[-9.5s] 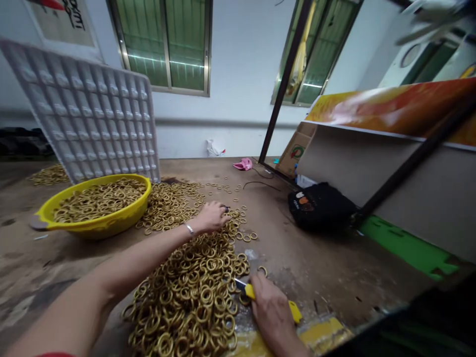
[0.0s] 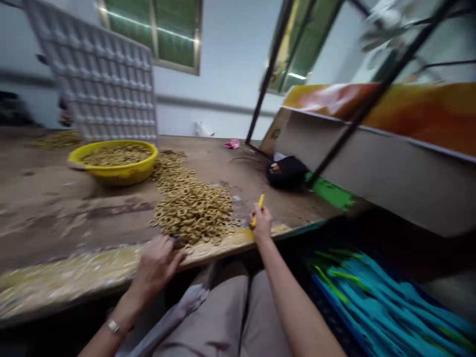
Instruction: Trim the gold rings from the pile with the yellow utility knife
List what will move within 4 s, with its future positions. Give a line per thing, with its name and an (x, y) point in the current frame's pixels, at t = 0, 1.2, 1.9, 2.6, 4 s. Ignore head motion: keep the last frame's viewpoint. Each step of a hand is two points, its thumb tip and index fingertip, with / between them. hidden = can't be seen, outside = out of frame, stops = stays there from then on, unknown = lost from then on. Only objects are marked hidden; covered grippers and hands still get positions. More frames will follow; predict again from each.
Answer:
yellow utility knife: (258, 210) (222, 262) (230, 271) (213, 260) (212, 252)
gold ring: hidden (200, 277) (212, 282) (199, 274) (195, 280)
left hand: (181, 252)/(174, 257) (202, 267)/(198, 278) (211, 343)/(209, 331) (201, 278)/(201, 285) (194, 285)/(188, 301)
right hand: (255, 204)/(256, 210) (210, 272)/(206, 261) (217, 278)/(217, 280) (201, 271)/(200, 273) (222, 256)/(216, 260)

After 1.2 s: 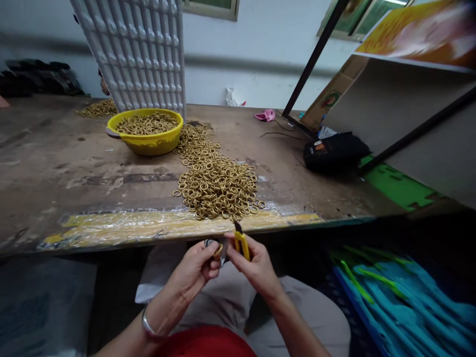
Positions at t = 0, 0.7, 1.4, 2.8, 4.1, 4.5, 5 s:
yellow utility knife: (242, 242) (249, 252) (232, 238) (232, 229) (225, 203) (222, 203) (224, 209)
gold ring: (218, 251) (229, 257) (218, 248) (213, 253) hidden hidden hidden
gold ring: hidden hidden hidden hidden (209, 204) (210, 211) (205, 214)
left hand: (221, 243)/(216, 251) (223, 302)/(223, 292) (219, 253)/(219, 258) (212, 258)/(205, 271) (206, 206)/(208, 209) (207, 213)/(207, 220) (208, 216)/(209, 220)
right hand: (228, 249)/(225, 238) (234, 255)/(234, 257) (220, 246)/(218, 247) (241, 235)/(235, 238) (211, 198)/(212, 204) (208, 207)/(206, 205) (209, 208)/(205, 213)

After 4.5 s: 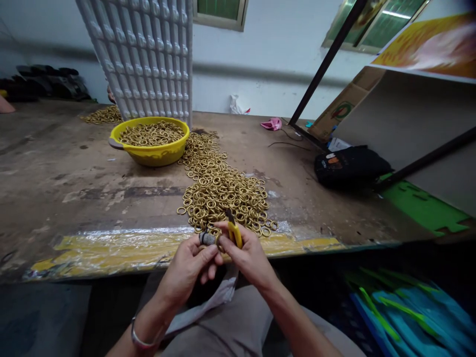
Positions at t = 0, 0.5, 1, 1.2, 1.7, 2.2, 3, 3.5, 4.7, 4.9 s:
yellow utility knife: (234, 232) (238, 241) (229, 261) (228, 257) (236, 252) (234, 263) (228, 271) (222, 243) (224, 230) (223, 232)
gold ring: (221, 242) (216, 247) (214, 252) (213, 253) (211, 258) (216, 259) (199, 263) (190, 265) hidden hidden
left hand: (218, 244)/(218, 251) (220, 253)/(220, 254) (216, 258)/(212, 264) (212, 255)/(208, 264) (205, 266)/(205, 274) (215, 263)/(214, 260) (216, 263)/(213, 270) (189, 273)/(188, 275) (208, 244)/(206, 248) (207, 244)/(205, 250)
right hand: (219, 237)/(215, 233) (221, 240)/(215, 245) (239, 263)/(225, 257) (238, 256)/(227, 255) (217, 254)/(218, 259) (221, 264)/(224, 277) (240, 268)/(226, 265) (227, 244)/(218, 244) (208, 233)/(217, 246) (206, 236)/(214, 248)

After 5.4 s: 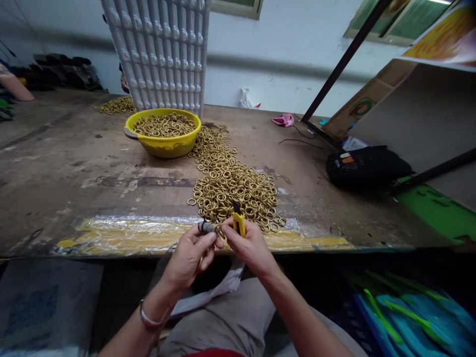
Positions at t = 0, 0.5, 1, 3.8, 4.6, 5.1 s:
yellow utility knife: (239, 224) (235, 240) (241, 238) (250, 279) (235, 282) (224, 240)
gold ring: hidden hidden hidden hidden (219, 266) (210, 279)
handful of gold rings: (201, 262) hidden hidden hidden hidden (184, 314)
left hand: (216, 233)/(217, 237) (220, 238)/(218, 241) (223, 247)/(220, 251) (231, 304)/(226, 306) (221, 278)/(219, 279) (204, 278)/(208, 290)
right hand: (223, 227)/(224, 234) (236, 243)/(226, 240) (243, 242)/(233, 242) (230, 292)/(234, 303) (242, 287)/(232, 285) (233, 243)/(224, 243)

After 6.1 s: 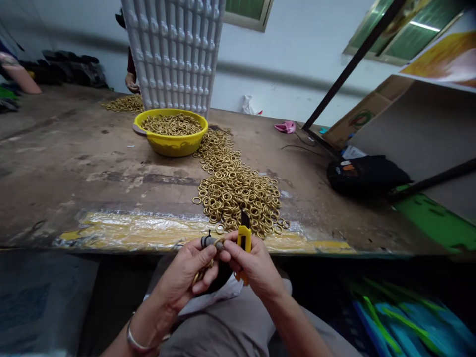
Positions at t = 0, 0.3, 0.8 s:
yellow utility knife: (244, 242) (241, 258) (237, 239)
gold ring: (222, 244) (227, 249) (226, 268)
left hand: (220, 247)/(224, 257) (226, 251)/(224, 261) (225, 283)/(216, 296)
right hand: (225, 240)/(224, 245) (237, 256)/(233, 262) (247, 243)/(238, 244)

